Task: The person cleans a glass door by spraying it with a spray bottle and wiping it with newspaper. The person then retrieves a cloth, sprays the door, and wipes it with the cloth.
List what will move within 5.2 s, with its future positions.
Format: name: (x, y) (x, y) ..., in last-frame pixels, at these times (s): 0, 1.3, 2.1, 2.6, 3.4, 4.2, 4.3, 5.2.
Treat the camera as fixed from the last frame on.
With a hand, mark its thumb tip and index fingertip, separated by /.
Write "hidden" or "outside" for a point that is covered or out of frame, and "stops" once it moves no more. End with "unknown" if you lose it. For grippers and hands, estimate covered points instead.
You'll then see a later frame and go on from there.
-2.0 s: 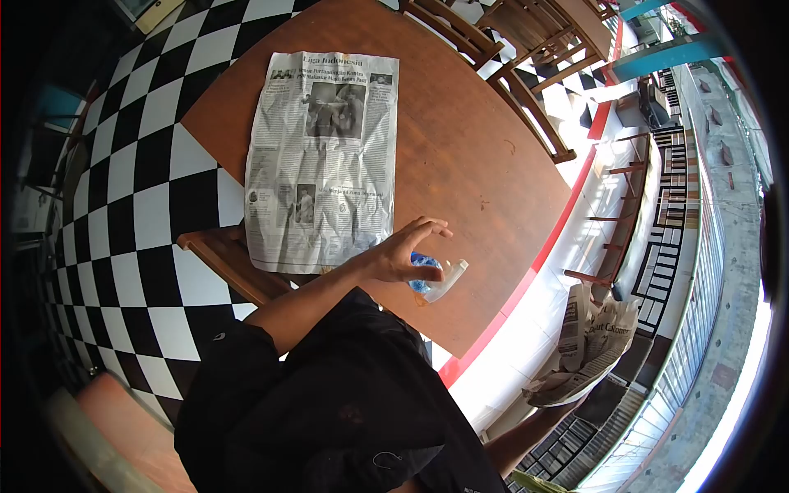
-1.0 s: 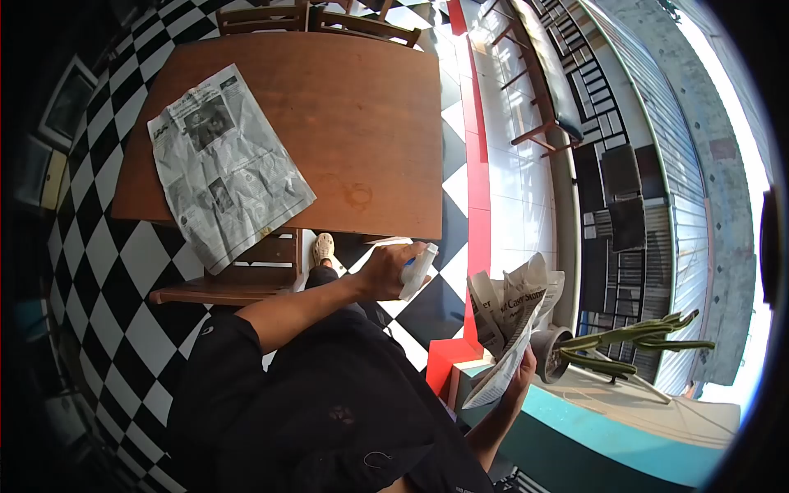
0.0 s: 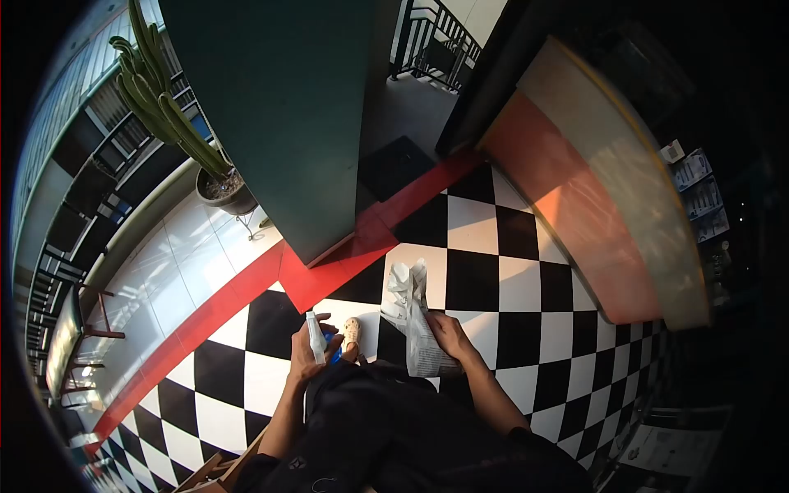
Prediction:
blue spray bottle with white trigger: (323, 341) (401, 13) outside outside outside (417, 6) (416, 8) (409, 46)
crumpled newspaper sheet: (417, 320) (433, 54) outside outside outside outside hidden outside
left hand: (342, 337)/(327, 315) (400, 12)/(391, 10) outside outside outside (408, 6)/(407, 6) (408, 17)/(409, 17) (410, 44)/(406, 51)
right hand: (427, 319)/(426, 318) (441, 54)/(436, 62) (381, 1)/(376, 5) outside/(377, 1) outside outside unknown

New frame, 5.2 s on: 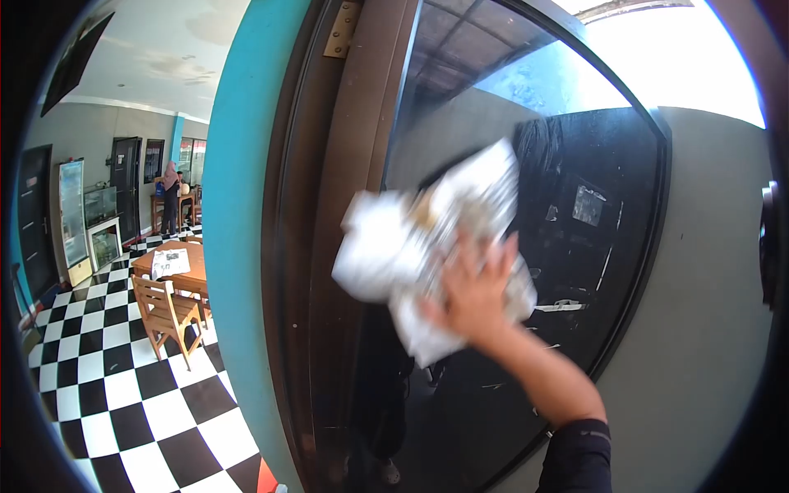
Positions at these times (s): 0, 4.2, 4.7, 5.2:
blue spray bottle with white trigger: (281, 489) hidden hidden (411, 488)
crumpled newspaper sheet: (441, 249) hidden hidden (640, 146)

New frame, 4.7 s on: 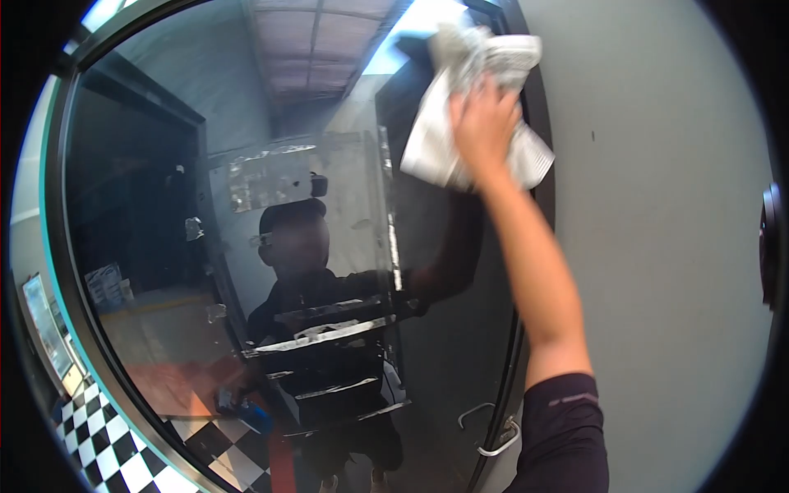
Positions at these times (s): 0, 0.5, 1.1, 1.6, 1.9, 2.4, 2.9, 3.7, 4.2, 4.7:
blue spray bottle with white trigger: hidden outside outside outside outside outside hidden outside outside (434, 443)
crumpled newspaper sheet: hidden (436, 31) (136, 109) (169, 310) (214, 394) (274, 463) (271, 474) (270, 382) (391, 273) (422, 272)

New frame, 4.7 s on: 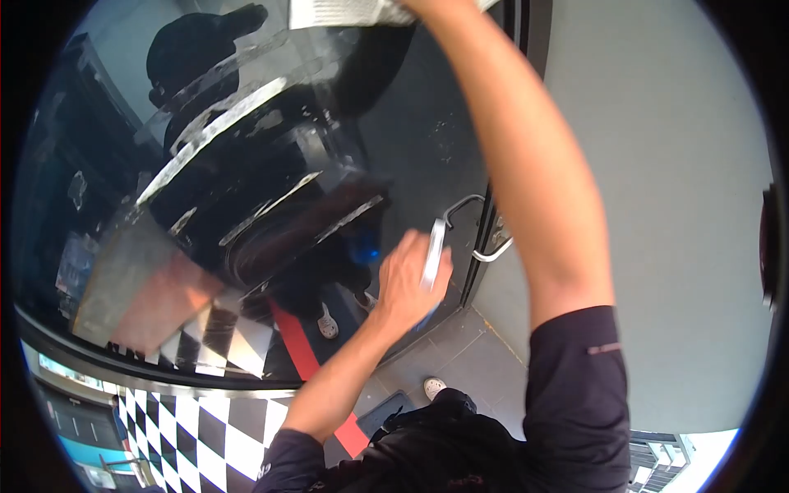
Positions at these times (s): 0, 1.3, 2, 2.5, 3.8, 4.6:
blue spray bottle with white trigger: (428, 274) (342, 418) (292, 406) (390, 356) (229, 466) (244, 458)
crumpled newspaper sheet: (364, 11) (468, 20) outside outside (294, 371) (275, 314)
left hand: (446, 254)/(433, 256) (339, 397)/(326, 383) (284, 386)/(284, 392) (399, 331)/(393, 337) (231, 454)/(228, 456) (250, 448)/(248, 443)
right hand: outside (433, 4)/(452, 2) outside outside (281, 366)/(302, 355) (264, 338)/(283, 320)

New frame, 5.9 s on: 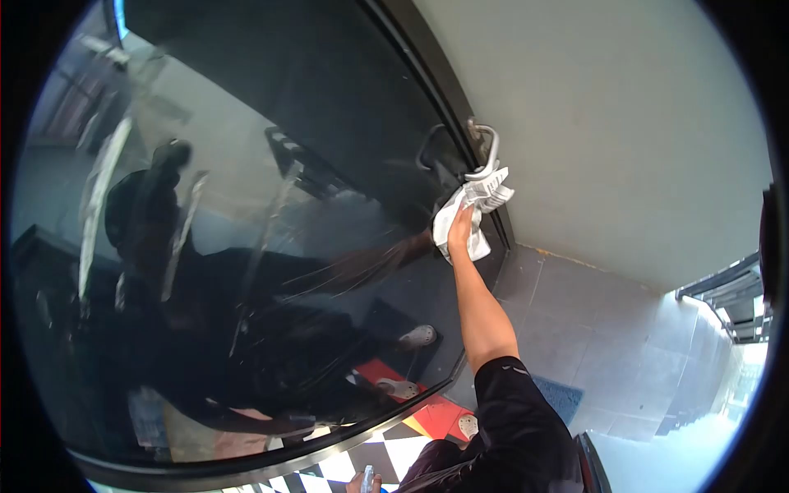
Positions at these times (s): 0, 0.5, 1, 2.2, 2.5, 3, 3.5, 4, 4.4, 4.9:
blue spray bottle with white trigger: (369, 481) outside outside outside outside outside outside outside outside outside
crumpled newspaper sheet: (470, 212) (404, 258) (379, 465) outside outside (304, 492) (228, 371) (147, 370) (358, 190) (428, 180)
left hand: (385, 475)/(376, 471) (361, 486)/(357, 487) (390, 476)/(391, 463) outside outside outside outside outside/(329, 480) (363, 492)/(357, 484) (382, 489)/(379, 487)
right hand: (459, 201)/(468, 197) (384, 254)/(401, 241) outside/(349, 484) outside outside outside/(308, 488) (218, 380)/(224, 358) (164, 418)/(160, 397) (319, 198)/(342, 171) (402, 167)/(420, 159)

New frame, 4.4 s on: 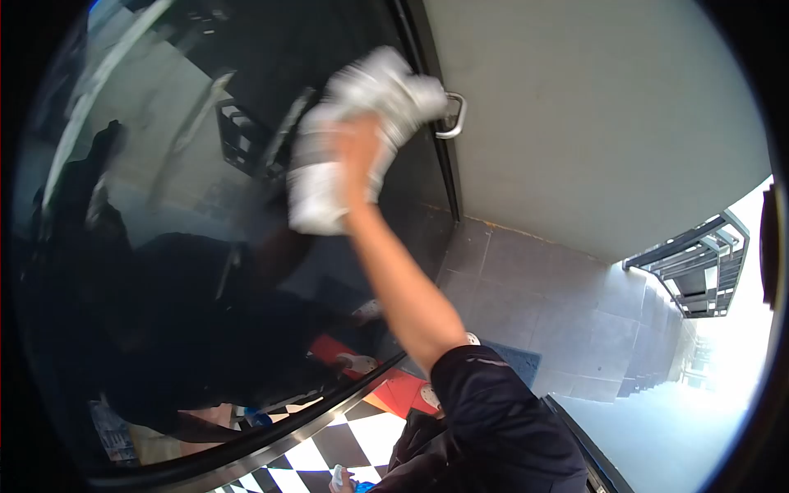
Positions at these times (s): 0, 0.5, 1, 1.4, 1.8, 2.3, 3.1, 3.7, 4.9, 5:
blue spray bottle with white trigger: (351, 483) (357, 480) (415, 456) (505, 404) (533, 409) (468, 377) (467, 257) (458, 318) (467, 332) (465, 317)
crumpled newspaper sheet: (355, 133) (404, 138) (115, 87) hidden (274, 215) (282, 1) outside hidden (428, 260) (441, 211)
left hand: (354, 467)/(345, 460) (372, 462)/(368, 460) (393, 443)/(397, 441) (485, 397)/(485, 400) (518, 407)/(519, 409) (450, 374)/(453, 377) (460, 240)/(458, 243) (453, 303)/(452, 306) (458, 328)/(462, 333) (463, 310)/(464, 314)
right hand: (318, 138)/(339, 117) (382, 125)/(397, 120) (95, 205)/(81, 118) unknown

